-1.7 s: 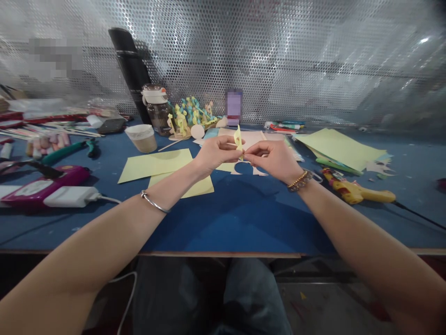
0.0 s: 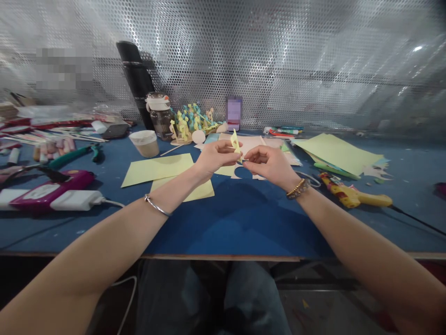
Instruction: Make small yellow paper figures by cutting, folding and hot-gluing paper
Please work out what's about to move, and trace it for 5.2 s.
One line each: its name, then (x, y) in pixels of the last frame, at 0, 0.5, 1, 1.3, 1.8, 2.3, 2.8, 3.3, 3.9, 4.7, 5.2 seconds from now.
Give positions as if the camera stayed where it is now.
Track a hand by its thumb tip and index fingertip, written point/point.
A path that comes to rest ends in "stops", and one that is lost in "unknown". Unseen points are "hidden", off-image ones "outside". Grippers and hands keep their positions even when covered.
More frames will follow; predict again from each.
small yellow paper figure: (236, 144) (235, 143) (235, 143) (236, 144) (237, 143) (240, 144) (240, 145) (240, 144) (239, 143) (251, 148) (254, 147)
left hand: (242, 156)/(242, 146) (242, 155)/(241, 145) (243, 155)/(242, 146) (242, 155)/(241, 147) (244, 156)/(244, 144) (245, 159)/(246, 148) (245, 159)/(247, 149) (245, 159)/(247, 148) (244, 157)/(247, 145) (251, 173)/(252, 151) (252, 171)/(250, 149)
right hand: (243, 165)/(245, 161) (243, 165)/(244, 160) (244, 165)/(243, 161) (244, 167)/(242, 160) (245, 160)/(245, 164) (244, 164)/(245, 166) (245, 161)/(245, 166) (244, 162)/(244, 164) (249, 154)/(248, 157) (252, 150)/(251, 153) (255, 147)/(255, 151)

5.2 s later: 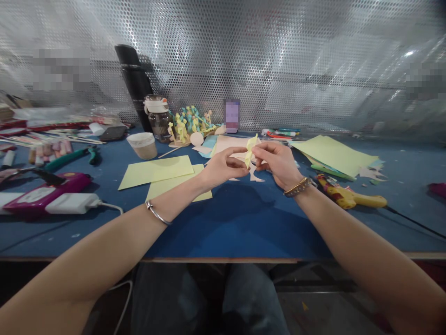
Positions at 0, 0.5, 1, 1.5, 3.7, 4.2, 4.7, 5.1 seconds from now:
small yellow paper figure: (251, 149) (251, 148) (253, 149) (253, 149) (264, 163) (257, 159) (252, 149) (249, 142)
right hand: (252, 150)/(252, 153) (253, 150)/(252, 154) (246, 166)/(246, 164) (246, 167)/(246, 164) (252, 174)/(252, 172) (251, 170)/(252, 173) unknown

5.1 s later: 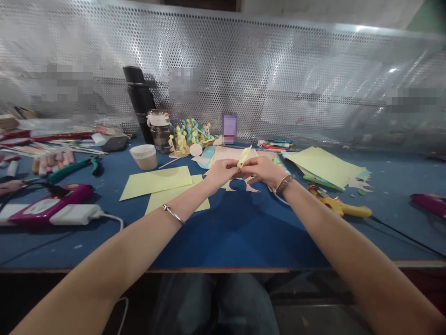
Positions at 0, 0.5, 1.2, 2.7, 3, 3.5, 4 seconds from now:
small yellow paper figure: (245, 156) (237, 164) (238, 163) (237, 167) (237, 167) (235, 166) (261, 150)
left hand: (241, 171)/(245, 167) (234, 180)/(235, 171) (236, 180)/(235, 170) (236, 178)/(236, 165) (238, 173)/(235, 163) (238, 170)/(237, 165) (224, 171)/(227, 169)
right hand: (240, 171)/(239, 171) (235, 178)/(235, 176) (238, 172)/(237, 172) (236, 179)/(236, 178) (235, 181)/(236, 183) (236, 181)/(236, 184) (255, 162)/(256, 161)

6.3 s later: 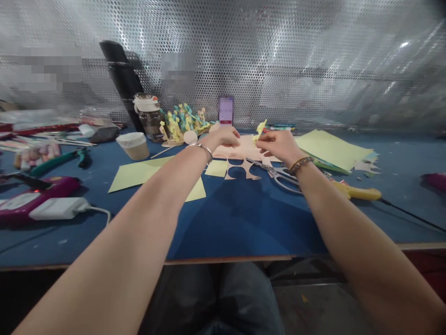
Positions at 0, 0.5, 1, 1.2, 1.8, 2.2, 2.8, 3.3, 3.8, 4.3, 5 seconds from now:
small yellow paper figure: (260, 131) (241, 138) (232, 175) (232, 177) (232, 178) (231, 178) (239, 158) (246, 147) (249, 142) (238, 132) (244, 136)
pink paper circle: hidden (233, 194) (232, 196) (232, 195) (232, 195) (232, 195) (232, 195) (232, 195) (232, 195) (230, 182) (228, 182)
pink paper scrap with circular holes: (244, 167) (244, 167) (244, 167) (244, 167) (244, 167) (244, 167) (244, 167) (244, 167) (244, 167) (237, 155) (241, 163)
small yellow paper square: (217, 168) (217, 168) (217, 168) (217, 168) (217, 168) (217, 168) (217, 168) (217, 168) (217, 168) (213, 154) hidden
left hand: (240, 149)/(242, 140) (234, 188)/(239, 184) (220, 191)/(227, 190) (220, 191)/(227, 190) (221, 191)/(226, 190) (222, 187)/(226, 185) (230, 186)/(226, 182) unknown
right hand: (254, 145)/(255, 144) (236, 154)/(236, 154) (234, 186)/(233, 187) (233, 189)/(233, 189) (233, 190)/(233, 190) (232, 189)/(232, 190) (236, 167)/(238, 168) (240, 159)/(241, 161) (241, 155)/(242, 159) (233, 141)/(234, 145) (240, 144)/(241, 148)

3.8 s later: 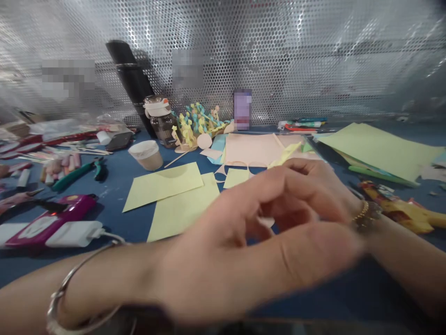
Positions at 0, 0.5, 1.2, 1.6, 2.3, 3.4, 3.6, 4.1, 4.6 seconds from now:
small yellow paper figure: (286, 154) (268, 140) (275, 143) (275, 137) (268, 161) (257, 174) (258, 173) (259, 171) (257, 168)
pink paper circle: (265, 222) (255, 200) (252, 199) (254, 196) (258, 192) stops
pink paper scrap with circular holes: (254, 170) (265, 167) (266, 173) (263, 168) stops
small yellow paper square: (237, 178) (233, 164) hidden hidden (230, 163) stops
left hand: (260, 214)/(265, 208) (255, 203)/(265, 190) (256, 174)/(255, 166) (260, 201)/(264, 180) (256, 199)/(261, 190) (242, 185)/(251, 185) (242, 184)/(251, 184) (247, 179)/(254, 176) (256, 180)/(258, 171)
right hand: (275, 173)/(275, 177) (261, 152)/(261, 156) (270, 155)/(270, 158) (268, 152)/(267, 153) (265, 172)/(266, 176) (258, 183)/(259, 186) (258, 183)/(258, 186) (258, 181)/(258, 183) (258, 178)/(256, 180)

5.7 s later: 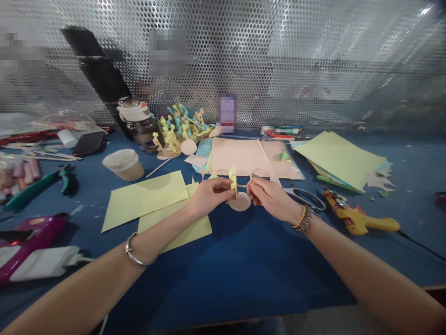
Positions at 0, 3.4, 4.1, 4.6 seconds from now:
small yellow paper figure: (233, 180) (234, 166) (224, 161) (224, 164)
yellow hot glue gun: (357, 219) (346, 172) (287, 189) (290, 193)
left hand: (237, 193)/(236, 190) (239, 178)/(238, 178) (230, 167)/(227, 171) (231, 167)/(228, 174)
right hand: (251, 184)/(249, 195) (321, 192)/(316, 190) (269, 198)/(275, 213) (271, 201)/(267, 207)

